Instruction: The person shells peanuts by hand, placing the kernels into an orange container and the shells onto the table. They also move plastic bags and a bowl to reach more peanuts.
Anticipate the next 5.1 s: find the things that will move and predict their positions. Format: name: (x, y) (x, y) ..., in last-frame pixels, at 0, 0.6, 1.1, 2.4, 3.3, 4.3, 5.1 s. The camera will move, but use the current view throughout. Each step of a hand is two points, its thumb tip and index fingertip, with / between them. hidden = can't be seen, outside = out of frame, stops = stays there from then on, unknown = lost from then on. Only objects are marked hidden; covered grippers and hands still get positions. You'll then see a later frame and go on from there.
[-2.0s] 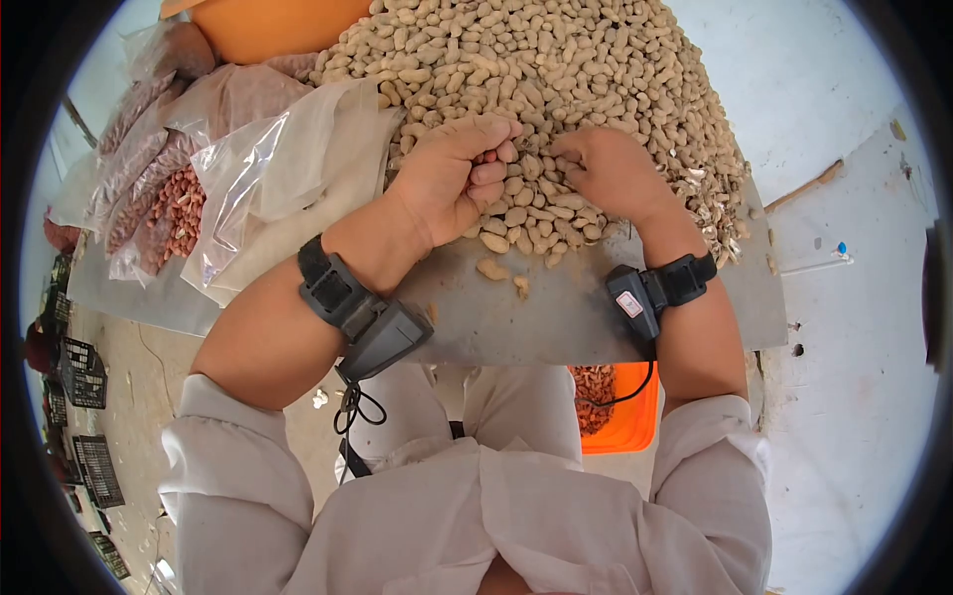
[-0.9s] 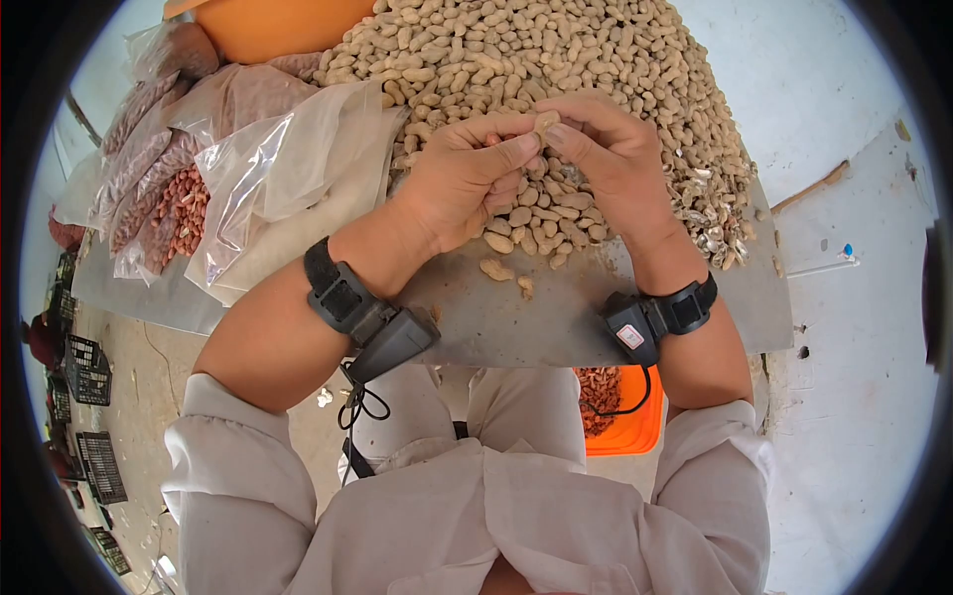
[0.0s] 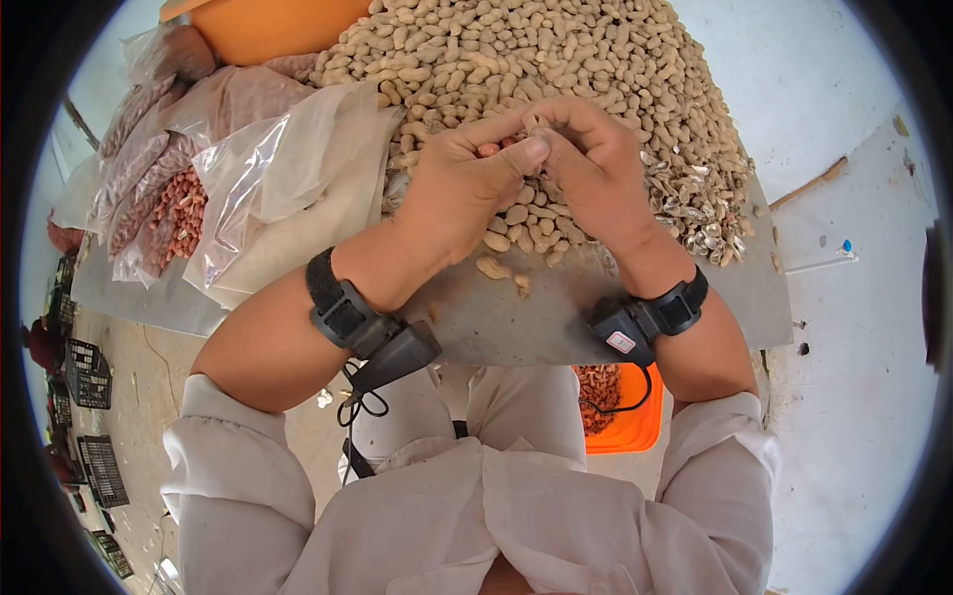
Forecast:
handful of red peanut kernels: (491, 149) (477, 139) (490, 155) (458, 147) hidden (475, 140) (481, 153)
left hand: (537, 142)/(544, 120) (533, 128)/(549, 132) (499, 110)/(522, 123) (469, 107)/(508, 107) (507, 122)/(521, 129) (519, 145)/(531, 132) (513, 122)/(530, 133)
right hand: (544, 137)/(529, 123) (530, 149)/(521, 120) (539, 136)/(534, 106) (663, 118)/(659, 103) (548, 146)/(552, 135) (540, 140)/(535, 135) (549, 119)/(540, 118)

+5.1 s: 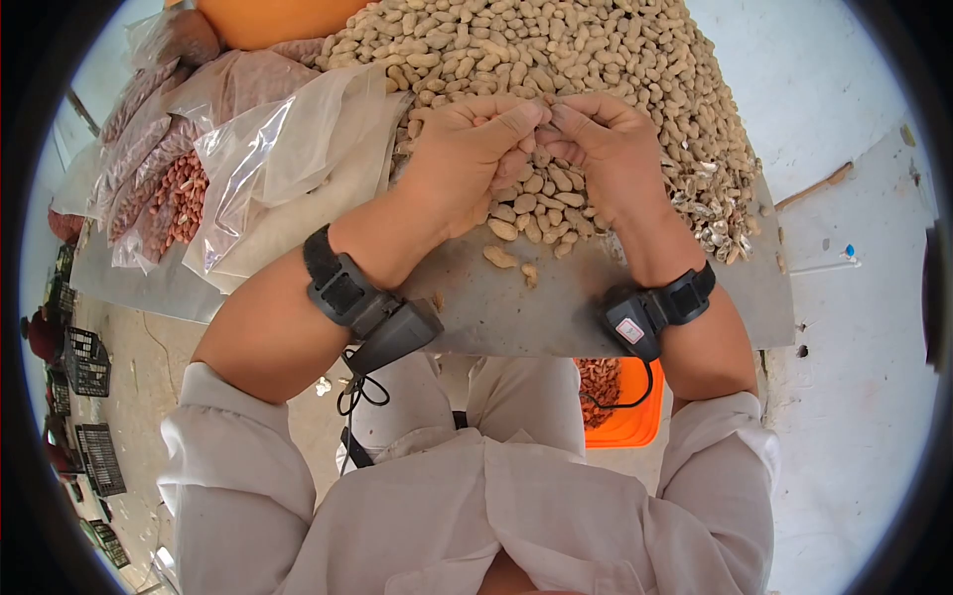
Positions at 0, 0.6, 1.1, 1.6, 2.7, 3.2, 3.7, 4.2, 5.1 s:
peanut pod: (543, 110) (521, 109) hidden hidden hidden hidden hidden hidden hidden
peanut pod: hidden hidden hidden hidden hidden (546, 108) (544, 113) (538, 126) (528, 134)
left hand: (527, 108)/(543, 121) (495, 100)/(510, 119) (494, 95)/(512, 109) (490, 90)/(506, 119) (491, 94)/(509, 111) (503, 112)/(523, 106) (521, 121)/(537, 113) (536, 113)/(543, 124) (502, 107)/(515, 126)
right hand: (561, 108)/(553, 106) (537, 116)/(532, 107) (676, 93)/(676, 85) (564, 189)/(560, 178) (559, 174)/(561, 166) (548, 119)/(542, 104) (558, 123)/(548, 111) (541, 134)/(531, 115) (546, 122)/(537, 109)

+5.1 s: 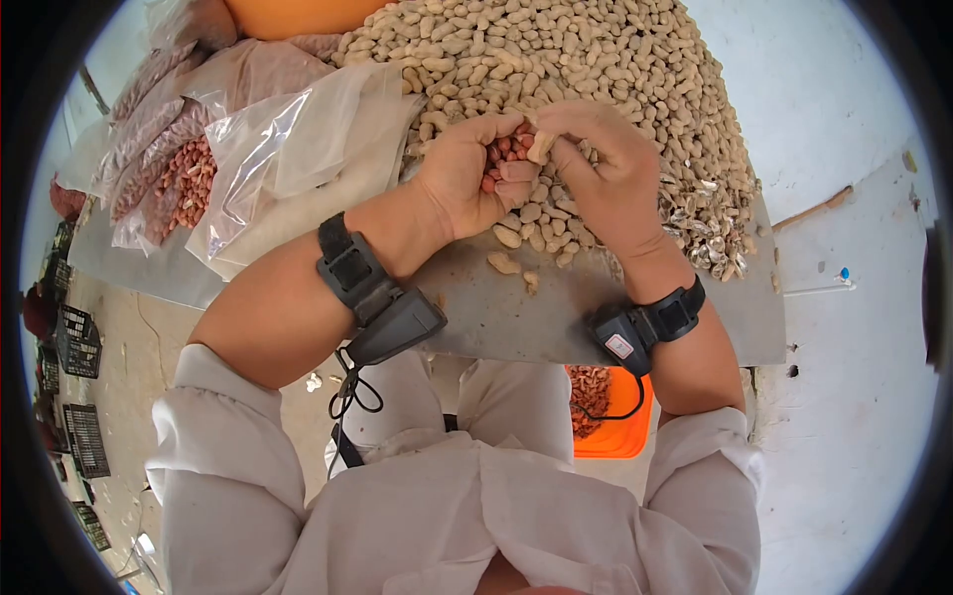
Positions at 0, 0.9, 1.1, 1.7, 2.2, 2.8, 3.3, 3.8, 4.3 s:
handful of red peanut kernels: (506, 155) (485, 144) (488, 146) (527, 166) hidden hidden hidden (503, 141) hidden
left hand: (516, 117)/(528, 136) (493, 101)/(525, 116) (497, 102)/(512, 121) (552, 129)/(561, 141) (548, 127)/(556, 116) (554, 133)/(562, 121) (551, 129)/(561, 128) (549, 139)/(556, 150) (539, 124)/(548, 139)
right hand: (558, 134)/(551, 121) (620, 176)/(623, 168) (611, 172)/(614, 165) (582, 129)/(580, 113) (579, 120)/(556, 113) (572, 121)/(550, 123) (559, 146)/(559, 108) (554, 163)/(542, 128) (559, 144)/(542, 123)

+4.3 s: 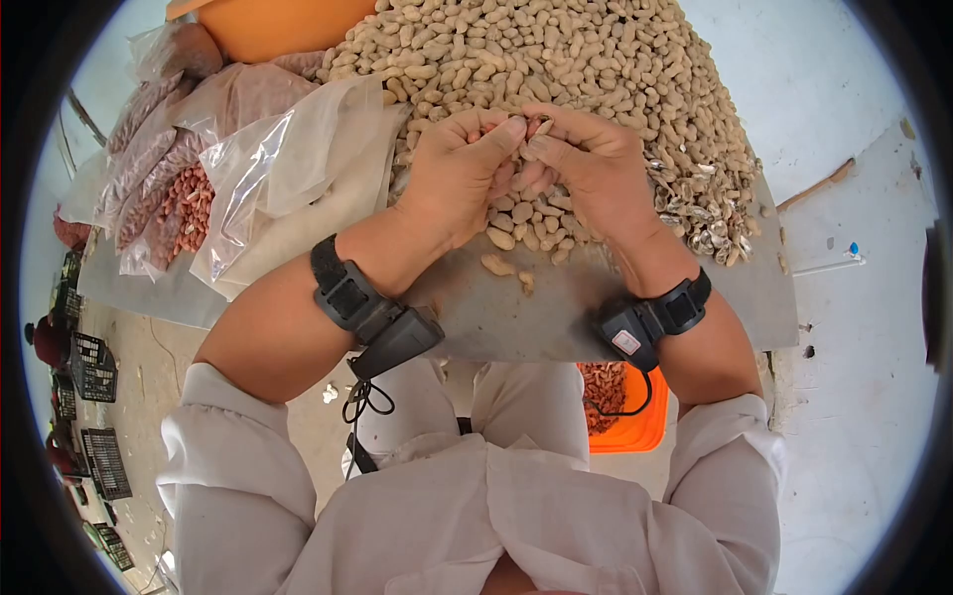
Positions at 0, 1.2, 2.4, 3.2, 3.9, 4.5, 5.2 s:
clear plastic bag: (274, 161) (274, 161) (274, 161) (274, 161) (294, 158) (286, 166) (286, 178)
handful of red peanut kernels: hidden (493, 167) (500, 171) (473, 153) (447, 136) (386, 102) (405, 119)
peanut pod: (538, 129) (516, 124) (660, 96) hidden hidden hidden hidden
left hand: (518, 122)/(529, 136) (503, 123)/(502, 146) (516, 128)/(542, 141) (563, 138)/(562, 138) (342, 68)/(330, 38) (322, 105)/(327, 56) (338, 160)/(364, 95)
right hand: (540, 140)/(521, 121) (530, 139)/(518, 105) (657, 106)/(651, 75) (564, 134)/(525, 104) (502, 104)/(449, 94) (389, 60)/(381, 73) (420, 80)/(408, 87)

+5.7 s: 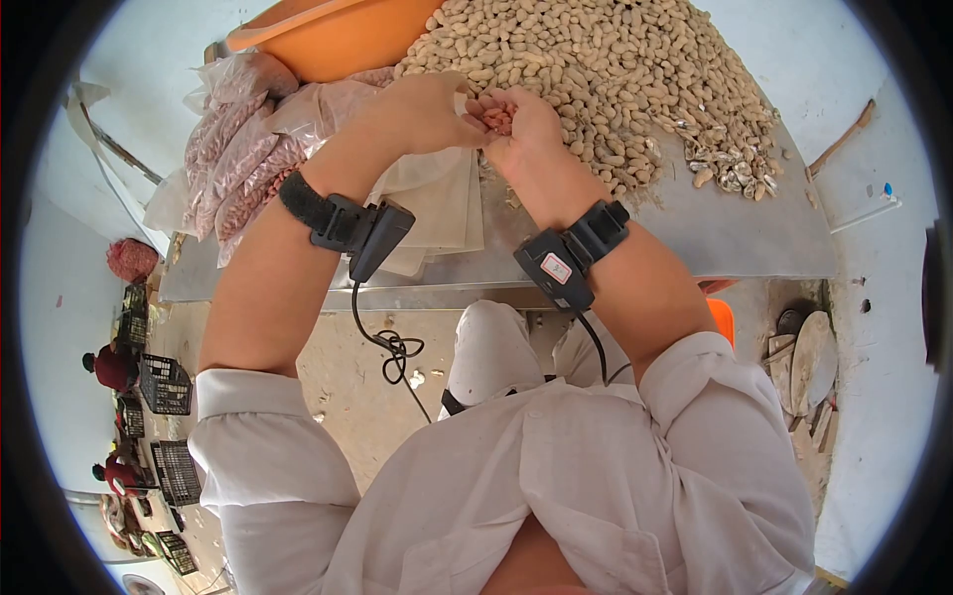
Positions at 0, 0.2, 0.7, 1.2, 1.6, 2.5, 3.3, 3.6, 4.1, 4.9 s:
clear plastic bag: (387, 161) (387, 159) (388, 163) (378, 159) (365, 159) (356, 159) (373, 148) stops
peanut pod: hidden hidden hidden hidden hidden hidden hidden (589, 86) (584, 108) (580, 114)
left hand: (472, 141)/(459, 89) (460, 142)/(463, 95) (448, 148)/(463, 104) (465, 147)/(485, 83) (452, 121)/(452, 52) (399, 102)/(390, 54) (594, 116)/(598, 101) (575, 101)/(577, 91) (575, 116)/(580, 106) (575, 122)/(580, 114)
right hand: (503, 93)/(499, 98) (510, 96)/(500, 102) (508, 101)/(498, 105) (510, 105)/(501, 111) (499, 91)/(487, 100) (609, 104)/(596, 92) (619, 141)/(619, 135) (592, 97)/(595, 86) (593, 118)/(592, 108) (587, 118)/(588, 119)

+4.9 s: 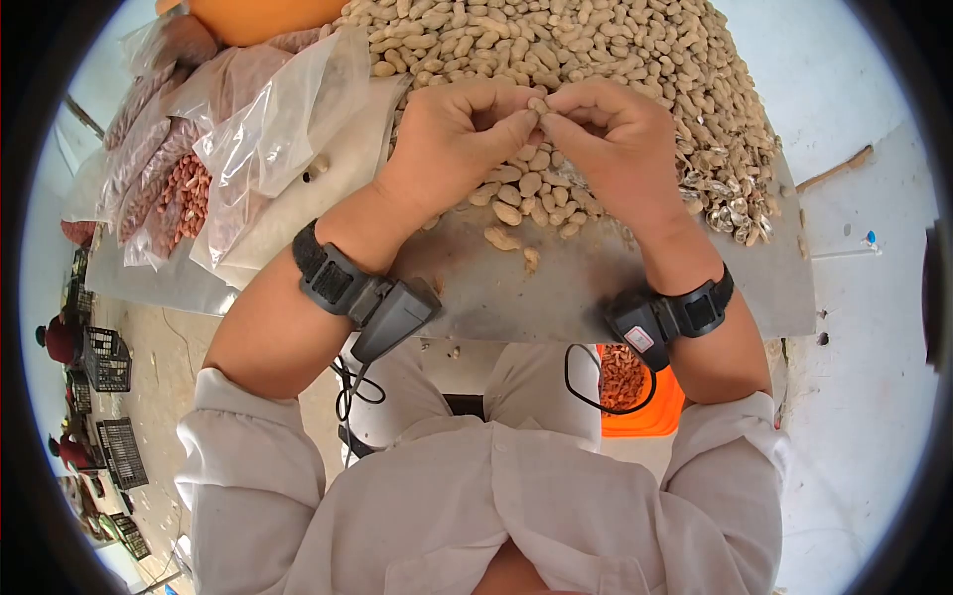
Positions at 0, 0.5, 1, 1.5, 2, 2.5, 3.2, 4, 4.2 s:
peanut pod: hidden hidden hidden hidden hidden hidden (577, 113) (543, 110) (542, 105)
left hand: (528, 118)/(538, 107) (529, 123)/(536, 124) (524, 105)/(538, 110) (500, 86)/(531, 98) (510, 102)/(531, 113) (484, 82)/(508, 81) (527, 110)/(541, 100) (537, 118)/(542, 106) (536, 115)/(539, 105)
right hand: (547, 114)/(548, 116) (545, 127)/(547, 126) (560, 102)/(550, 103) (544, 111)/(550, 104) (545, 114)/(544, 105) (668, 97)/(669, 92) (597, 119)/(595, 118) (558, 126)/(550, 124) (557, 121)/(550, 116)

